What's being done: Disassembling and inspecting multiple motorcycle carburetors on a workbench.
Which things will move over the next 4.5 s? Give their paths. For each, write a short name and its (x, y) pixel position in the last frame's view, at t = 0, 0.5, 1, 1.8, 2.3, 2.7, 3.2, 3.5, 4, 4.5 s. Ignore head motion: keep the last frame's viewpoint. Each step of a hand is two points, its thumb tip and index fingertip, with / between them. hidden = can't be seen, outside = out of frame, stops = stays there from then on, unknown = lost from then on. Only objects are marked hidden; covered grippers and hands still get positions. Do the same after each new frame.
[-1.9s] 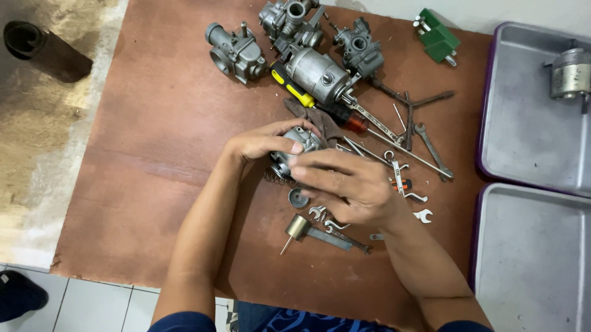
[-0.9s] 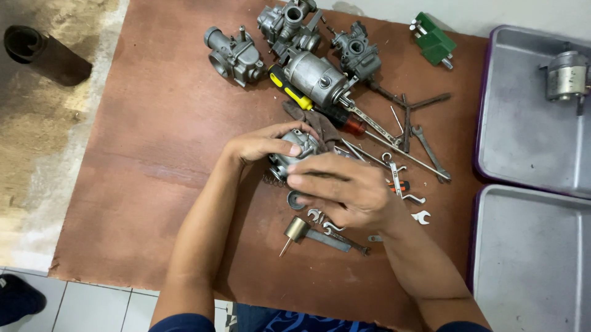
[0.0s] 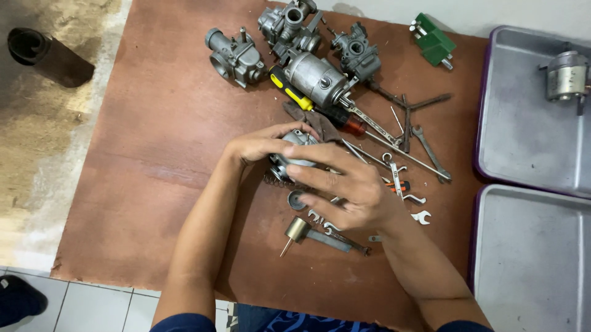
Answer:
right hand: (299, 195)/(287, 177) (299, 194)/(291, 170) (296, 199)/(287, 181) (307, 194)/(289, 181) (303, 202)/(286, 185) (301, 195)/(291, 182) (301, 203)/(290, 184) (298, 203)/(284, 191) (297, 203)/(286, 192) (301, 195)/(294, 181)

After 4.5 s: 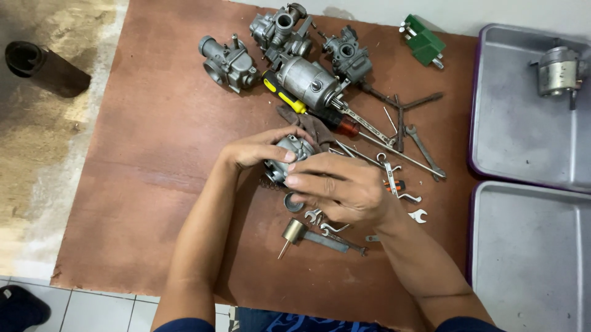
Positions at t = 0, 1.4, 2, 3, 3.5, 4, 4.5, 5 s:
silver carburetor with float bowl: (287, 159) (289, 160) (289, 161) (290, 163) (292, 165) (291, 167) (289, 171) (288, 173)
brown-handled screwdriver: hidden (334, 158) (345, 145) (332, 155) (345, 154) (336, 151) (334, 155) (332, 158)
left hand: (290, 158)/(310, 143) (290, 155)/(309, 138) (289, 154)/(308, 138) (290, 139)/(309, 126) (299, 141)/(313, 141) (297, 145)/(307, 142) (296, 149)/(308, 140) (290, 155)/(305, 145)
right hand: (296, 197)/(289, 183) (324, 165)/(320, 155) (327, 147)/(321, 140) (315, 160)/(313, 153) (328, 162)/(323, 154) (324, 151)/(316, 146) (320, 154)/(311, 151) (317, 157)/(308, 156)

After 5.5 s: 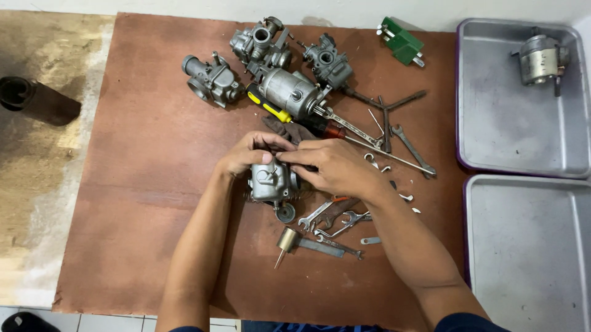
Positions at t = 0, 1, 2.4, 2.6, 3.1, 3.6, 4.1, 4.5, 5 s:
brown-handled screwdriver: hidden hidden hidden (311, 159) (320, 153) (317, 153) (316, 155) (306, 152) (294, 148)
left hand: (268, 160)/(291, 148) (272, 145)/(296, 126) (247, 129)/(292, 136) (249, 131)/(290, 137) (248, 134)/(289, 140) (251, 140)/(291, 142) (253, 141)/(291, 144) (259, 138)/(281, 136) (264, 142)/(283, 136)
right hand: (297, 167)/(283, 163) (290, 195)/(303, 175) (283, 189)/(292, 164) (304, 172)/(300, 153) (314, 161)/(310, 146) (309, 165)/(306, 148) (306, 157)/(298, 146) (285, 151)/(268, 150) (281, 154)/(273, 154)

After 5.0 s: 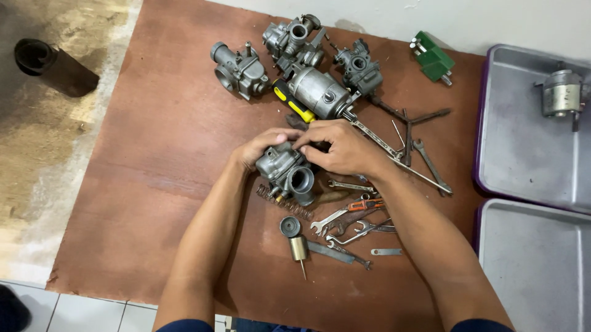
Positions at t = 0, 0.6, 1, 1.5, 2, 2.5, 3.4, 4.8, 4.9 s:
brown-handled screwdriver: (320, 147) (328, 148) (330, 145) (334, 141) (318, 116) (287, 113) (266, 123) stops
left hand: (284, 136)/(301, 132) (279, 148)/(305, 140) (278, 148)/(308, 143) (277, 151)/(311, 146) (277, 159)/(312, 150) (278, 160)/(317, 151) (285, 163)/(309, 150) (282, 167)/(291, 153) (283, 168)/(293, 154)
right hand: (307, 151)/(298, 150) (314, 151)/(301, 145) (315, 172)/(297, 168) (330, 149)/(311, 126) (305, 105)/(309, 86) (268, 100)/(266, 80) (258, 115)/(246, 91) (254, 118)/(242, 96) (252, 121)/(241, 93)

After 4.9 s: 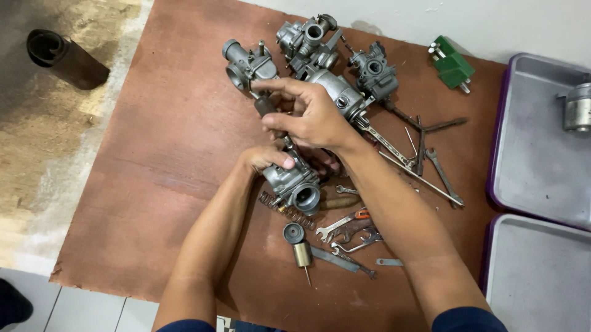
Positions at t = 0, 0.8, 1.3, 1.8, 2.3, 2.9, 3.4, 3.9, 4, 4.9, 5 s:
left hand: (292, 168)/(302, 154) (294, 169)/(304, 156) (286, 167)/(294, 155) (287, 167)/(294, 158) (297, 168)/(303, 157) (286, 163)/(288, 157) (283, 162)/(290, 151) (283, 165)/(289, 157) (283, 164)/(290, 155) (283, 166)/(291, 152) (287, 166)/(297, 149)
right hand: (265, 120)/(255, 91) (266, 117)/(258, 87) (267, 123)/(257, 91) (263, 126)/(255, 85) (266, 115)/(257, 85) (263, 121)/(253, 92) (260, 128)/(248, 95) (262, 126)/(253, 93) (259, 124)/(250, 93) (263, 131)/(247, 101) (260, 137)/(248, 98)

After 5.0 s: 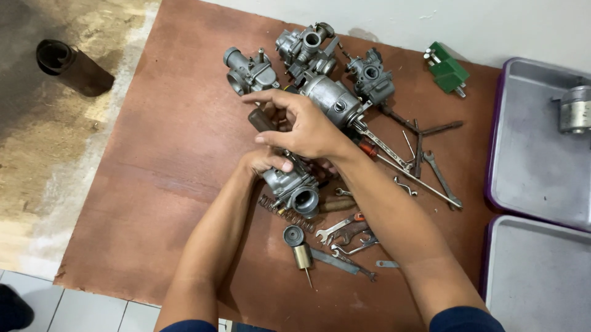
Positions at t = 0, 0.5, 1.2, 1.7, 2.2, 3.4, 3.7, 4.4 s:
silver carburetor with float bowl: (291, 186) (284, 186) (286, 182) (288, 180) (288, 179) (288, 175) (291, 175) (296, 176)
brown-handled screwdriver: (270, 132) (308, 119) (328, 184) (344, 191) stops
left hand: (288, 169)/(298, 152) (276, 171)/(317, 161) (279, 163)/(321, 158) (279, 158)/(320, 155) (282, 152)/(320, 153) (280, 151)/(318, 151) (282, 152)/(319, 152) (286, 157)/(307, 156)
right hand: (261, 139)/(250, 101) (301, 134)/(299, 95) (331, 189)/(323, 182) (386, 186)/(378, 172) (389, 201)/(383, 191) (370, 230)/(367, 224) (383, 212)/(379, 209) (377, 200)/(378, 197)

